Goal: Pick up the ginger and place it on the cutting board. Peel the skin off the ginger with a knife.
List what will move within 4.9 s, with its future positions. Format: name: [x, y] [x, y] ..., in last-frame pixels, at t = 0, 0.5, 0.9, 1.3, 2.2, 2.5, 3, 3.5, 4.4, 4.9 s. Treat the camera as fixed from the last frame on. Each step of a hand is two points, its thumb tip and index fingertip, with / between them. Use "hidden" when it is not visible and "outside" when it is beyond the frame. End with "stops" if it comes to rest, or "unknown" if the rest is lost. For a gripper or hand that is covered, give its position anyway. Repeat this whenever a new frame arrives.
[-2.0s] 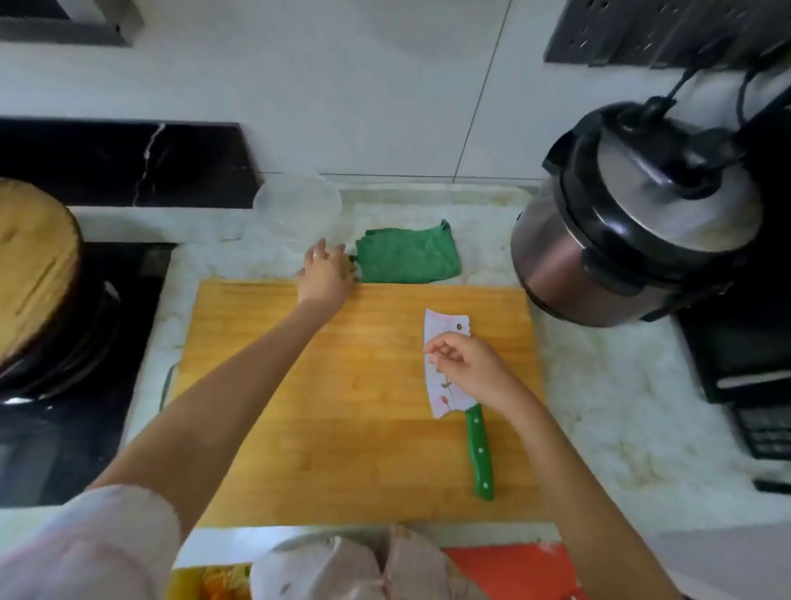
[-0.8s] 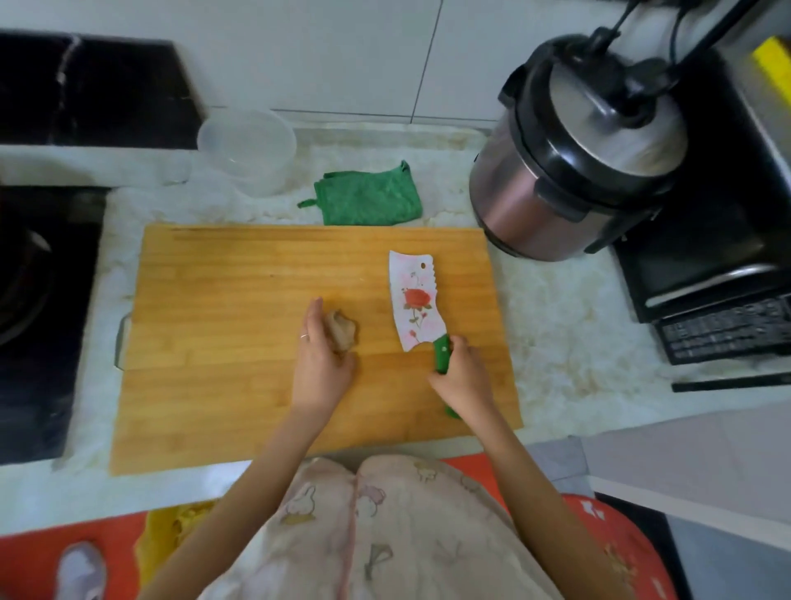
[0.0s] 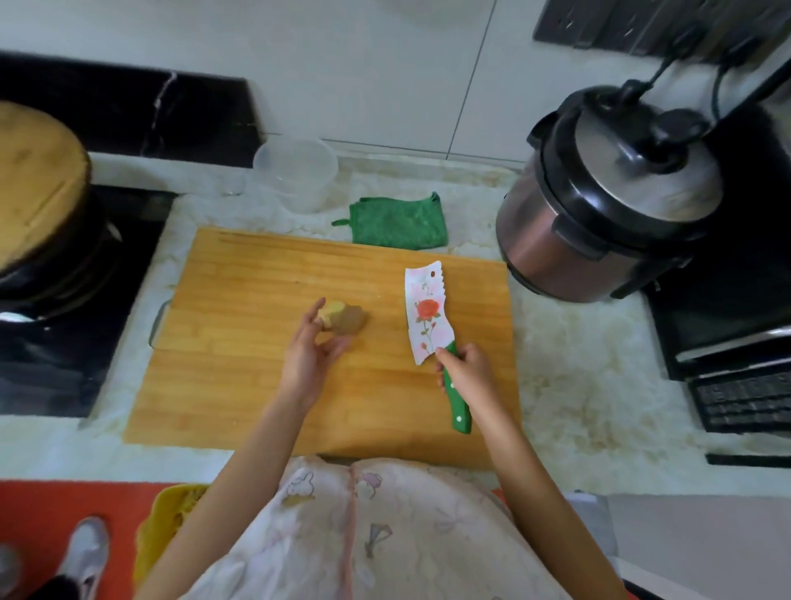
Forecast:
piece of ginger: [342, 318] [349, 307] [364, 344] [368, 343] [369, 340] [371, 340] [369, 345] [372, 339] [350, 337] [358, 353]
floral cleaver with green handle: [438, 340] [442, 339] [441, 338] [407, 343] [381, 354] [383, 351] [405, 360] [426, 355] [428, 357] [410, 373]
left hand: [323, 319]/[330, 303] [357, 318]/[346, 304] [360, 366]/[358, 338] [370, 361]/[363, 342] [371, 358]/[366, 339] [373, 356]/[366, 339] [379, 362]/[366, 335] [378, 357]/[363, 322] [350, 333]/[345, 325] [364, 374]/[351, 347]
right hand: [437, 351]/[446, 358] [445, 352]/[441, 354] [448, 351]/[438, 347] [414, 358]/[404, 331] [393, 379]/[386, 340] [395, 377]/[389, 338] [404, 368]/[400, 357] [427, 365]/[424, 344] [427, 373]/[417, 367] [414, 387]/[400, 379]

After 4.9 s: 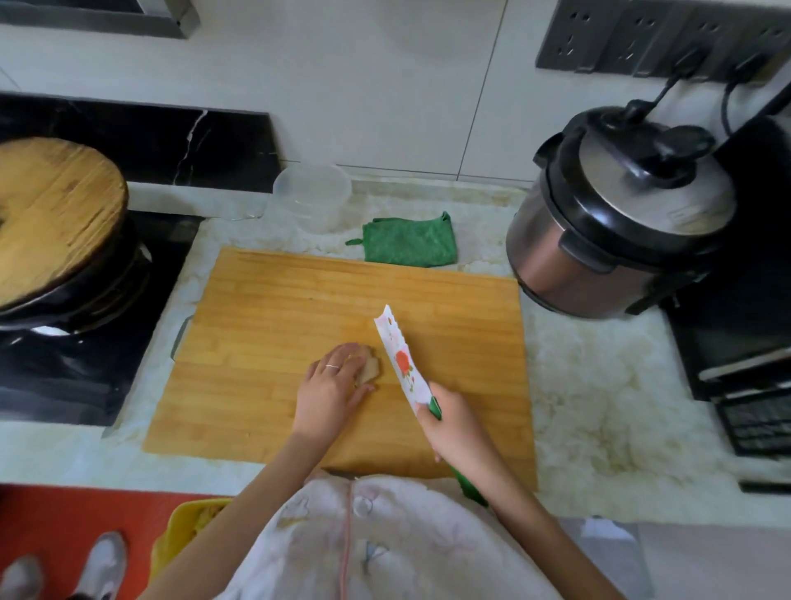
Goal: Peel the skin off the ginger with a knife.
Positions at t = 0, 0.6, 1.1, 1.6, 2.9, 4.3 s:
floral cleaver with green handle: [418, 387] [401, 386] [381, 381] [385, 382] [397, 374] [398, 382]
right hand: [421, 401]/[408, 393] [397, 399]/[397, 374] [407, 403]/[388, 361] [391, 395]/[388, 367] [409, 384]/[405, 390] [409, 393]/[407, 402]

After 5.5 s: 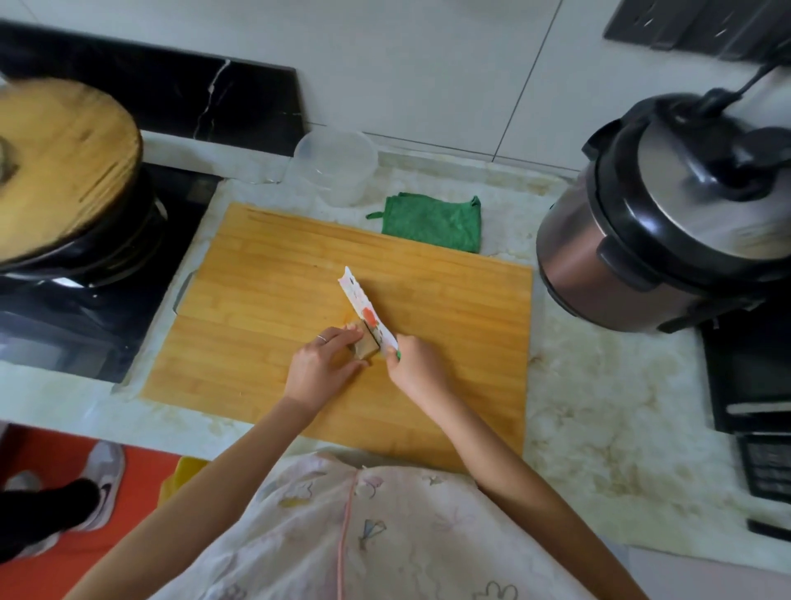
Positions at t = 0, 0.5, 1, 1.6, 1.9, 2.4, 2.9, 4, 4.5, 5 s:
floral cleaver with green handle: [382, 334] [434, 341] [437, 362] [420, 365] [399, 369] [389, 365] [388, 363] [396, 352] [390, 342] [379, 335]
left hand: [365, 360]/[358, 336] [372, 369]/[357, 331] [367, 359]/[342, 349] [366, 371]/[359, 336] [369, 366]/[358, 339] [369, 355]/[355, 334] stops
right hand: [392, 346]/[391, 356] [446, 352]/[442, 362] [442, 373]/[438, 389] [427, 382]/[426, 400] [410, 387]/[418, 405] [401, 383]/[392, 370] [398, 376]/[391, 364] [408, 363]/[414, 376] [402, 354]/[407, 365] [390, 350]/[394, 367]

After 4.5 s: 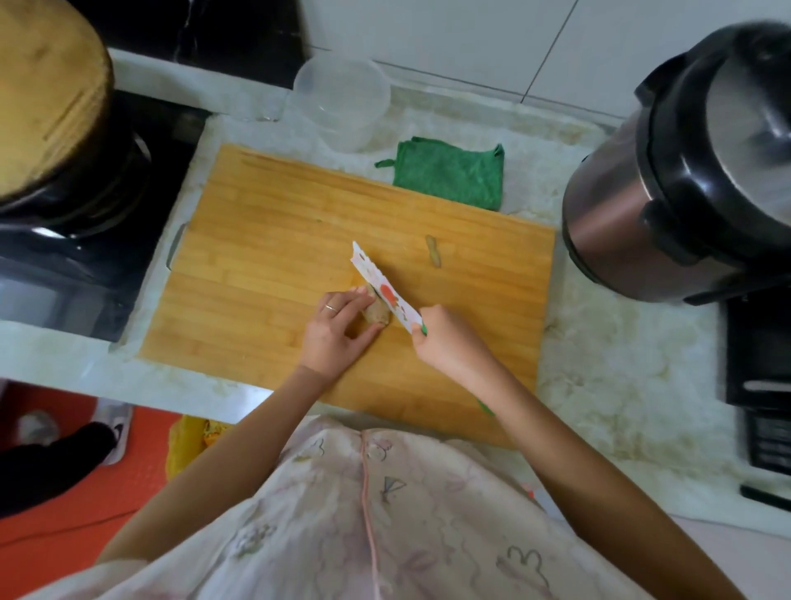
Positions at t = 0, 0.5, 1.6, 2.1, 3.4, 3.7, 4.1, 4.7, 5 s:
floral cleaver with green handle: [403, 310] [391, 301] [408, 325] [432, 335] [406, 344] [402, 348] [401, 344] [415, 337] [407, 336]
left hand: [379, 317]/[368, 295] [375, 320]/[363, 298] [369, 331]/[360, 302] [379, 338]/[369, 297] [373, 327]/[353, 311] [371, 324]/[349, 309] [379, 320]/[358, 305] stops
right hand: [416, 324]/[420, 337] [402, 318]/[406, 336] [421, 338]/[430, 359] [433, 354]/[438, 360] [425, 371]/[412, 347] [419, 372]/[405, 331] [419, 368]/[407, 330] [425, 363]/[428, 376] [423, 360]/[425, 377]

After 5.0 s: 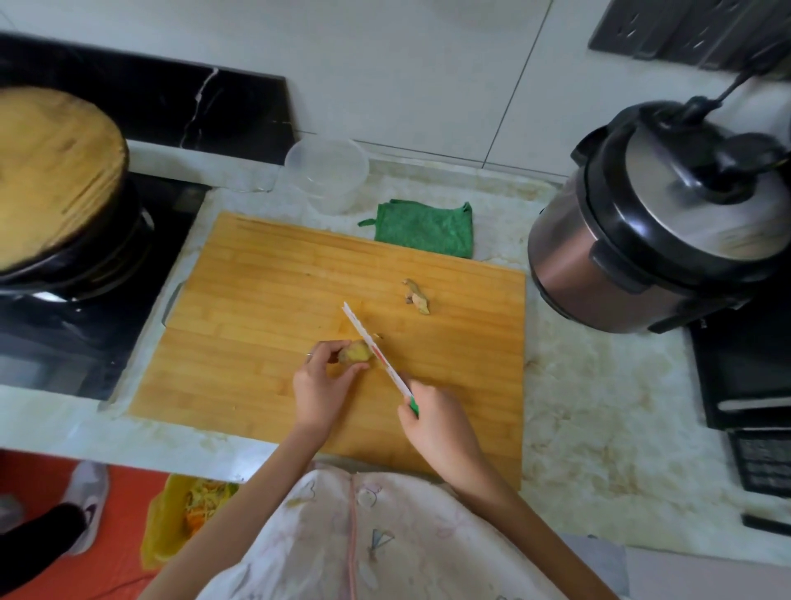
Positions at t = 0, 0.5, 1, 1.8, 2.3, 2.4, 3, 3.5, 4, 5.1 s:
floral cleaver with green handle: [392, 372] [376, 376] [383, 370] [371, 381] [372, 376] [372, 375] [384, 371] [382, 369] [374, 389] [403, 356]
left hand: [364, 368]/[346, 349] [358, 369]/[340, 353] [360, 372]/[340, 359] [351, 374]/[335, 362] [354, 370]/[337, 358] [355, 369]/[336, 358] [358, 376]/[337, 366] [351, 371]/[330, 357] [351, 374]/[330, 365] [355, 375]/[334, 366]
right hand: [408, 396]/[410, 411] [392, 402]/[385, 362] [400, 394]/[395, 371] [393, 403]/[379, 364] [392, 400]/[382, 362] [391, 399]/[382, 359] [398, 393]/[393, 377] [396, 397]/[382, 370] [393, 410]/[376, 372] [412, 382]/[405, 358]

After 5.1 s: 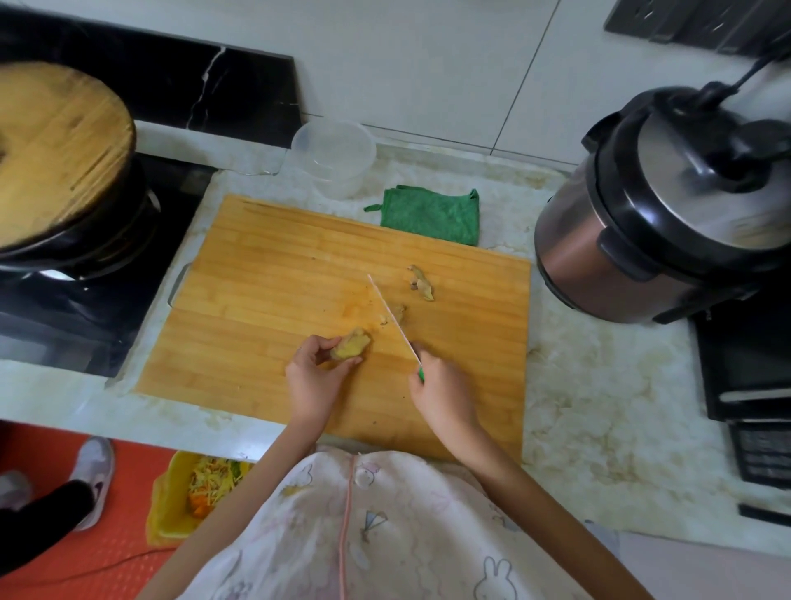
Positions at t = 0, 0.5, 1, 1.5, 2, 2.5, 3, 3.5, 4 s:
piece of ginger: [350, 345] [346, 349] [348, 351] [326, 335] [289, 342] [287, 343] [284, 336] [285, 346] [296, 353]
floral cleaver with green handle: [407, 340] [379, 366] [379, 356] [389, 355] [380, 425] [452, 329] [392, 348] [385, 409] [434, 310]
left hand: [359, 359]/[338, 349] [358, 360]/[337, 352] [357, 362]/[336, 355] [333, 351]/[313, 339] [293, 345]/[274, 347] [293, 344]/[273, 348] [289, 338]/[269, 340] [293, 353]/[273, 353] [303, 359]/[285, 352]
right hand: [415, 365]/[409, 342] [399, 388]/[387, 355] [400, 375]/[392, 353] [399, 378]/[393, 390] [390, 429]/[403, 437] [453, 336]/[450, 351] [395, 356]/[387, 364] [395, 416]/[403, 429] [433, 323]/[429, 329]

